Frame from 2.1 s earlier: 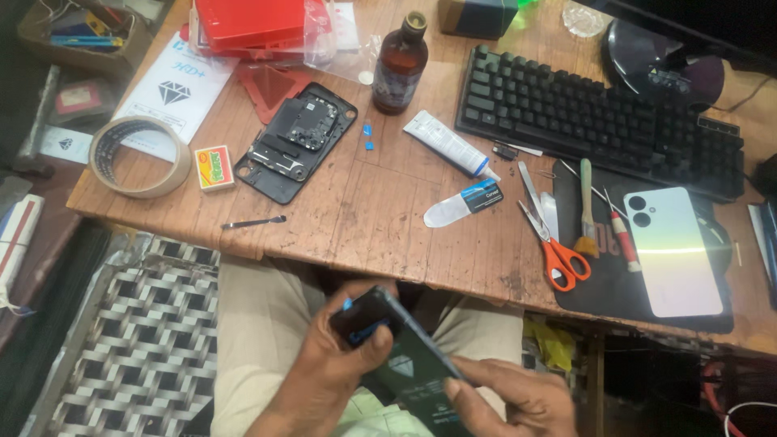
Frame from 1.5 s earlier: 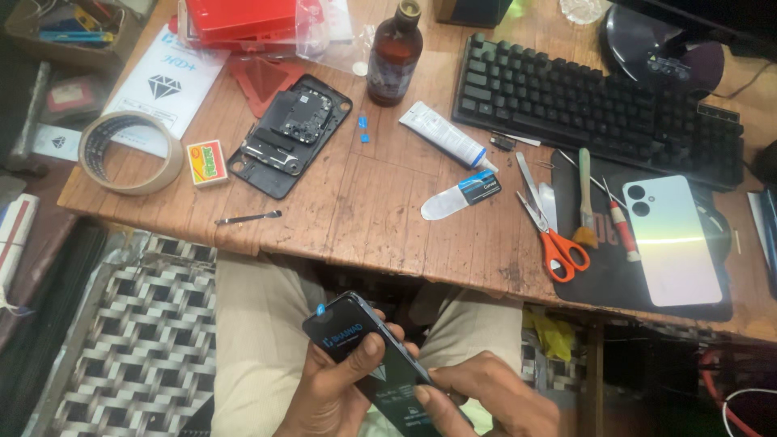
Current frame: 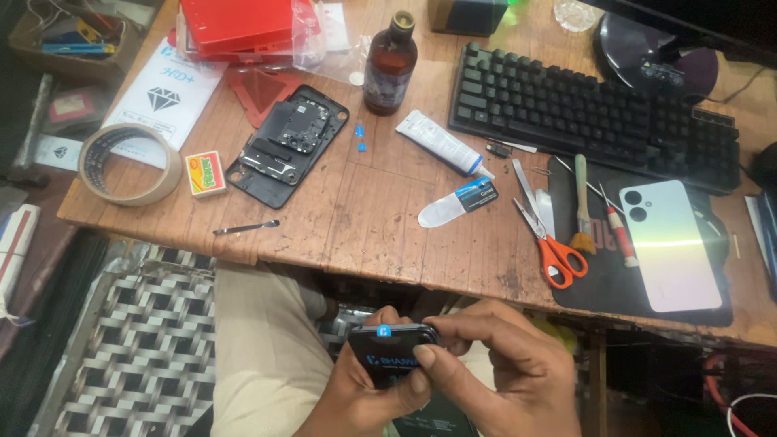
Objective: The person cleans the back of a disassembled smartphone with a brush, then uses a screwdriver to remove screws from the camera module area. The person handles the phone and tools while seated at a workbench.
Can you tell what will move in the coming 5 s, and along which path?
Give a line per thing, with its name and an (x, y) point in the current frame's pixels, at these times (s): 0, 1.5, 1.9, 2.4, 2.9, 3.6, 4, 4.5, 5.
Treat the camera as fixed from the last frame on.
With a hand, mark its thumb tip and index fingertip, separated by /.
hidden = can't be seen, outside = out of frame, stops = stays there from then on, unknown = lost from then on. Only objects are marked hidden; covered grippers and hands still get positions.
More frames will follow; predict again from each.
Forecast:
smartphone with exposed battery: (401, 379) (390, 365) (390, 365) (390, 368) (391, 374) (395, 379) (397, 381) stops
left hand: (429, 375)/(409, 357) (380, 358)/(379, 331) (383, 347)/(386, 332) (386, 346)/(396, 326) (385, 336)/(395, 324) (382, 333)/(389, 324) (387, 331)/(395, 331) (391, 338)/(393, 333) (390, 333)/(405, 321)
right hand: (428, 357)/(430, 324) (400, 396)/(411, 363) (401, 379)/(410, 358) (406, 378)/(415, 343) (407, 376)/(414, 340) (423, 366)/(412, 339) (430, 376)/(422, 345) (436, 373)/(448, 350) (426, 365)/(469, 373)

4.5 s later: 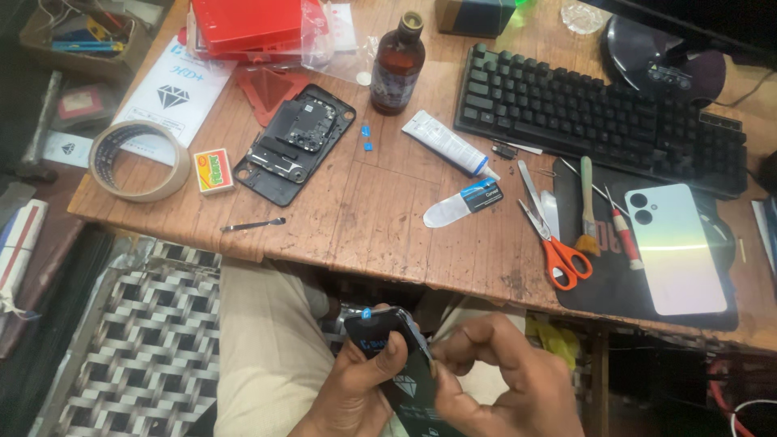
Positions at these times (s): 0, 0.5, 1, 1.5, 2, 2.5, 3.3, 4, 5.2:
smartphone with exposed battery: (404, 379) (405, 376) (409, 377) (406, 378) (405, 383) (398, 371) (392, 349) (410, 323) (432, 305)
left hand: (396, 337)/(397, 332) (395, 332)/(409, 321) (405, 334)/(407, 327) (402, 337)/(402, 326) (411, 344)/(410, 339) (393, 335)/(396, 314) (360, 309)/(366, 294) (342, 281)/(382, 241) (391, 233)/(407, 249)
right hand: (440, 372)/(452, 350) (430, 364)/(473, 372) (433, 363)/(471, 370) (426, 380)/(434, 338) (429, 378)/(435, 371) (424, 385)/(442, 346) (426, 387)/(440, 352) (445, 375)/(452, 358) (462, 341)/(459, 310)

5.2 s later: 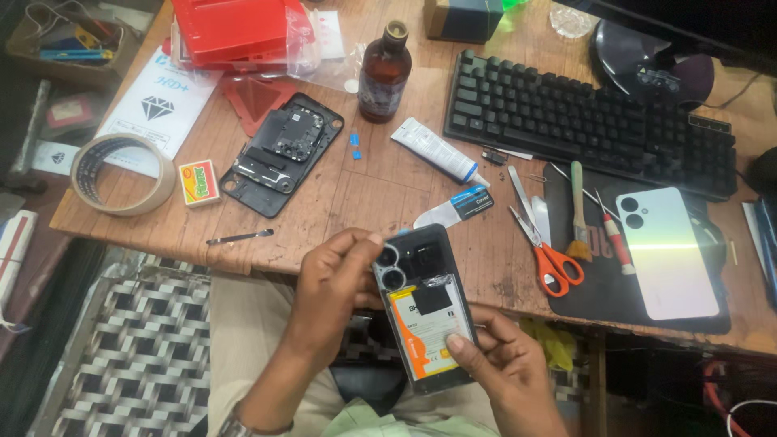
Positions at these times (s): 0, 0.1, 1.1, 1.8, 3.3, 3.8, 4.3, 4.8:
smartphone with exposed battery: (424, 308) (423, 311) (404, 271) (395, 230) (404, 229) stops
left hand: (381, 237)/(397, 253) (391, 237)/(408, 246) (413, 234)/(395, 197) (398, 202)/(368, 163) (406, 215)/(374, 161) (402, 219)/(381, 174) (400, 225)/(389, 188) (402, 232)/(396, 191)
right hand: (454, 344)/(451, 313) (452, 345)/(449, 316) (423, 299)/(418, 276) (409, 308)/(431, 234) (409, 307)/(444, 240) (397, 312)/(439, 233) (411, 316)/(422, 261) (573, 256)/(574, 241)

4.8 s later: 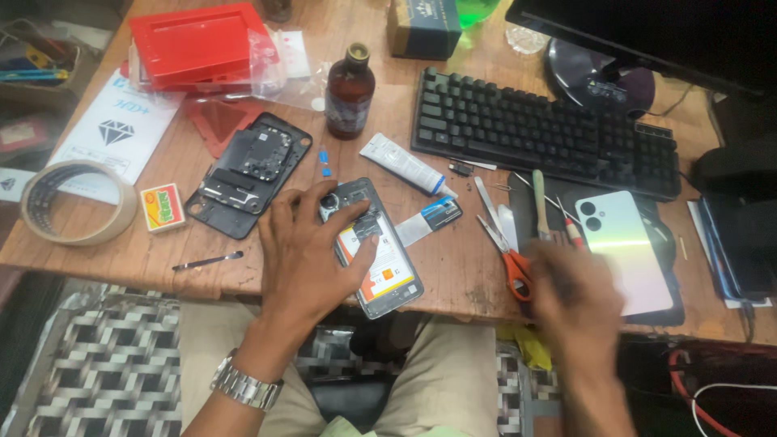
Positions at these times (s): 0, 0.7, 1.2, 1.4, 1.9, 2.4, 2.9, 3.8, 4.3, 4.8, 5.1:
red and cream screwdriver: (573, 233) (541, 187) (492, 168) (486, 171) (476, 171) (414, 174) (369, 177) (390, 163) (420, 171) (407, 171) (406, 172)
right hand: (535, 262)/(536, 247) (525, 210)/(529, 198) (478, 185)/(484, 179) (476, 184)/(479, 177) (477, 188)/(476, 177) (422, 199)/(422, 195) (391, 199)/(390, 188) (405, 186)/(404, 173) (443, 182)/(446, 176) (423, 182)/(448, 160) (423, 184)/(447, 162)

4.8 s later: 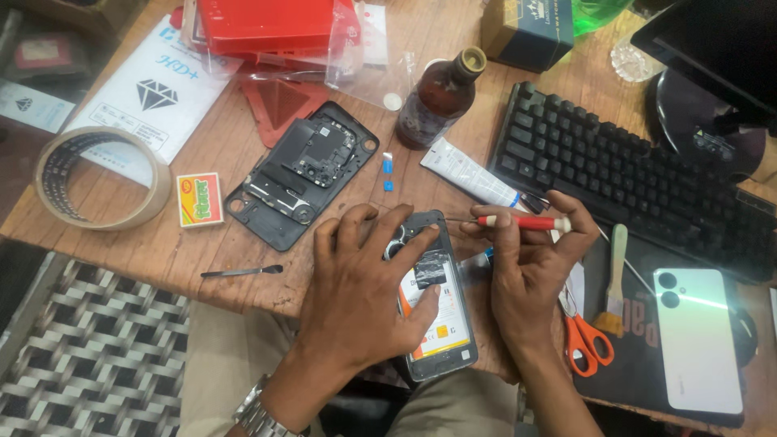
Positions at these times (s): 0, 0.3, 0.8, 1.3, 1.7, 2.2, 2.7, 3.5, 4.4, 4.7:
red and cream screwdriver: (515, 222) (511, 221) (509, 222) (509, 220) (510, 220) (506, 220) (487, 205) (478, 202) (478, 199) (476, 205)
right hand: (504, 218)/(542, 198) (503, 220)/(539, 200) (499, 219)/(534, 197) (498, 218)/(536, 196) (500, 217)/(537, 195) (493, 218)/(532, 194) (471, 215)/(485, 198) (456, 212)/(488, 191) (455, 210)/(486, 190) (445, 211)/(482, 195)

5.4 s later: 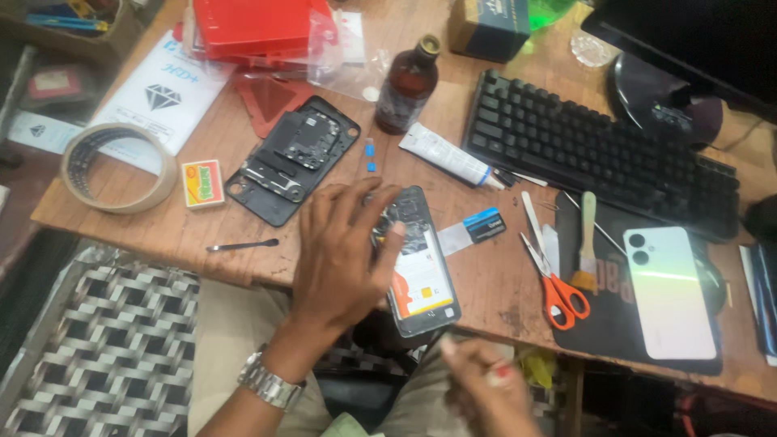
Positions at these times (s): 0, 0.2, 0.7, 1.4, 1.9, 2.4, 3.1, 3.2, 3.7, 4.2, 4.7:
smartphone with exposed battery: (413, 261) (410, 255) (417, 272) (416, 262) (410, 262) (408, 269) (411, 274) (409, 274) stops
red and cream screwdriver: (499, 374) (465, 363) (479, 364) (544, 356) (537, 208) (523, 196) (501, 218) (502, 218) (488, 227) (499, 209) (494, 209)
left hand: (396, 229)/(393, 189) (369, 223)/(367, 192) (415, 300)/(387, 263) (437, 240)/(439, 204) (434, 250)/(440, 208) (432, 262)/(448, 218) stops
right hand: (447, 346)/(453, 355) (433, 333)/(416, 343) (433, 345)/(428, 347) (486, 340)/(484, 321) (511, 198)/(516, 187) (504, 188)/(511, 184) (466, 212)/(464, 213) (465, 214)/(465, 216) (460, 219)/(460, 217) (467, 215)/(469, 207) (463, 217)/(466, 208)

